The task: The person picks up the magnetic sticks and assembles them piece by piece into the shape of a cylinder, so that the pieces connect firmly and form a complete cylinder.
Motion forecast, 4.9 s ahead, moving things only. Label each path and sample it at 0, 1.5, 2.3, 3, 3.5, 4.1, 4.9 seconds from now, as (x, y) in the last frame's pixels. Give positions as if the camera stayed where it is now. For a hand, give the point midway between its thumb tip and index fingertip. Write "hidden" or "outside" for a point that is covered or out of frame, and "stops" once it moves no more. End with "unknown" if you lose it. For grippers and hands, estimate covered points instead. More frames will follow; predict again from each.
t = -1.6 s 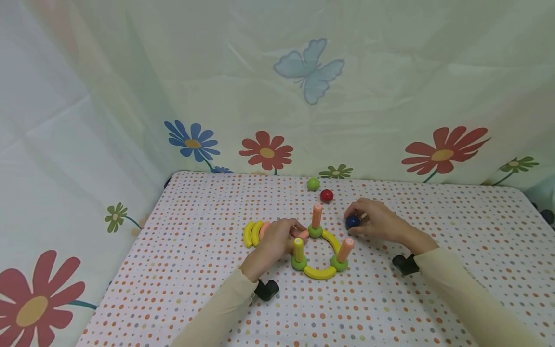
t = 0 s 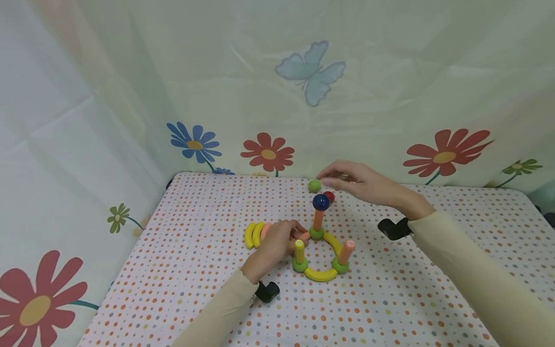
red magnetic ball: (329, 198) (335, 219) (354, 207) (355, 238) stops
left hand: (319, 239) (320, 239) (320, 239) (320, 239) (320, 239) (318, 224) (319, 198)
right hand: (334, 186) (344, 222) (363, 213) (362, 248) (361, 244) (352, 271) (351, 274)

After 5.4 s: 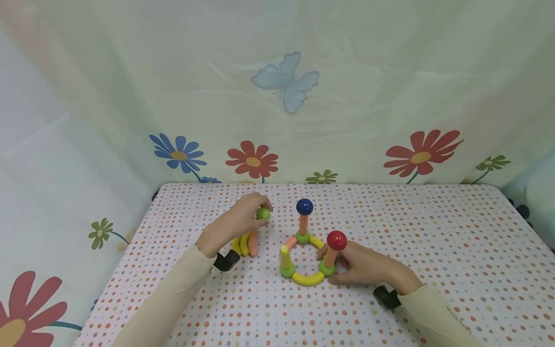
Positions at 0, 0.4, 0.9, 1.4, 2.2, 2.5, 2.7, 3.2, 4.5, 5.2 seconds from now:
green magnetic ball: (264, 214) (275, 236) (285, 243) (285, 243) (284, 242) (284, 242) (284, 242) (284, 242) (284, 239) (281, 238)
pink curved magnetic stick: (253, 244) hidden hidden hidden (255, 236) (264, 240) (266, 239) (280, 215) hidden hidden
left hand: (283, 218) (294, 243) (303, 251) (302, 251) (274, 237) (279, 241) (282, 238) (298, 214) stops
right hand: (335, 271) (336, 270) (336, 270) (335, 269) (337, 267) (347, 250) (346, 212) (314, 210) (292, 246) (291, 235)

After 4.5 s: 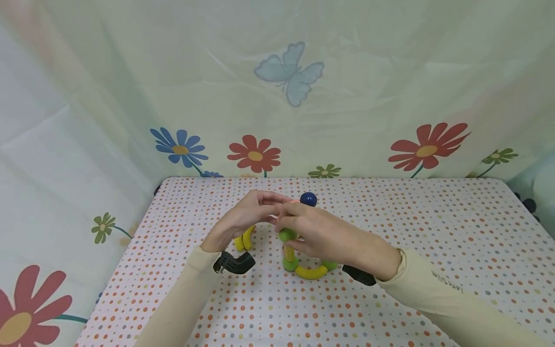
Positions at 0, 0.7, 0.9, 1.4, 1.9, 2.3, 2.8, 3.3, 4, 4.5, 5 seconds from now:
blue magnetic ball: (309, 200) (309, 200) (309, 200) (309, 200) (309, 200) (309, 200) (310, 201) (320, 202) (328, 242) stops
red magnetic ball: (341, 234) (341, 234) (341, 234) (341, 234) (341, 234) (340, 234) (340, 234) (340, 243) (280, 234) stops
green magnetic ball: (287, 234) (284, 233) (284, 233) (284, 233) (284, 233) (283, 233) (286, 233) (286, 226) (319, 200) (320, 202) (315, 200)
pink curved magnetic stick: hidden hidden (288, 210) (288, 209) (288, 209) (288, 208) (288, 208) (295, 206) (336, 216) stops
left hand: (300, 206) (300, 207) (302, 208) (291, 216) (310, 252) (307, 257) (306, 259) (304, 254) (315, 227) (295, 240) (297, 257)
right hand: (296, 241) (295, 231) (315, 205) (346, 211) (315, 232) (313, 232) (313, 232) (322, 236) (336, 264) (353, 208) (325, 200)

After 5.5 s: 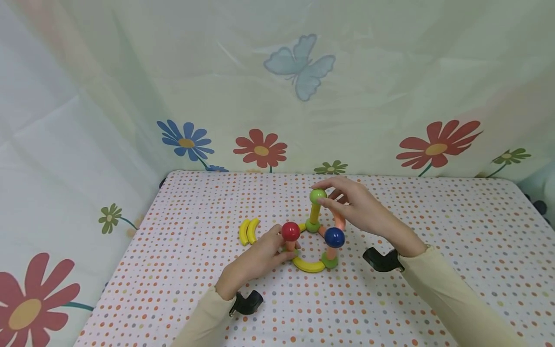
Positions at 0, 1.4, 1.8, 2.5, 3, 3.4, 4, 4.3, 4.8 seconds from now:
blue magnetic ball: (335, 238) (335, 238) (335, 238) (335, 238) (335, 238) (335, 238) (335, 238) (341, 239) (318, 253)
red magnetic ball: (290, 231) (290, 231) (290, 231) (290, 231) (292, 230) (291, 228) (291, 228) (291, 229) (292, 214)
green magnetic ball: (318, 197) (317, 198) (316, 198) (317, 198) (320, 197) (320, 197) (320, 197) (320, 198) (338, 213)
pink curved magnetic stick: (339, 217) (339, 217) (339, 217) (339, 217) (339, 217) (339, 217) (339, 217) (341, 212) (341, 239)
yellow curved magnetic stick: (251, 230) (267, 228) (288, 200) (293, 204) (295, 201) (296, 202) (297, 204) (297, 205) (314, 203)
left hand: (306, 258) (281, 228) (303, 204) (309, 200) (307, 200) (308, 201) (306, 246) (311, 254) (307, 239)
right hand: (327, 196) (326, 200) (326, 201) (326, 197) (298, 242) (303, 231) (346, 215) (324, 222) (333, 239)

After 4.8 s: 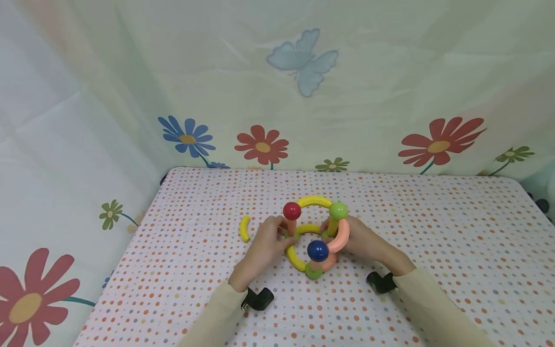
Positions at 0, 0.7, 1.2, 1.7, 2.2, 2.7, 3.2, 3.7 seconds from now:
blue magnetic ball: (318, 251) (284, 233) stops
red magnetic ball: (292, 211) (305, 198) stops
green magnetic ball: (339, 211) (334, 234) (334, 233) (334, 233) (334, 233) (334, 233) hidden hidden
pink curved magnetic stick: (342, 237) (309, 247) (309, 246) (309, 246) (309, 246) (309, 246) hidden hidden
yellow curved magnetic stick: (315, 200) (329, 208) stops
yellow curved magnetic stick: (244, 228) (244, 228) (245, 229) (253, 221) (286, 204) (284, 207) (282, 208) hidden
left hand: (308, 236) (314, 223) (259, 217) (269, 222) (301, 205) stops
right hand: (333, 236) (336, 254) (344, 197) (315, 202) (315, 201) (315, 199) (294, 239) unknown

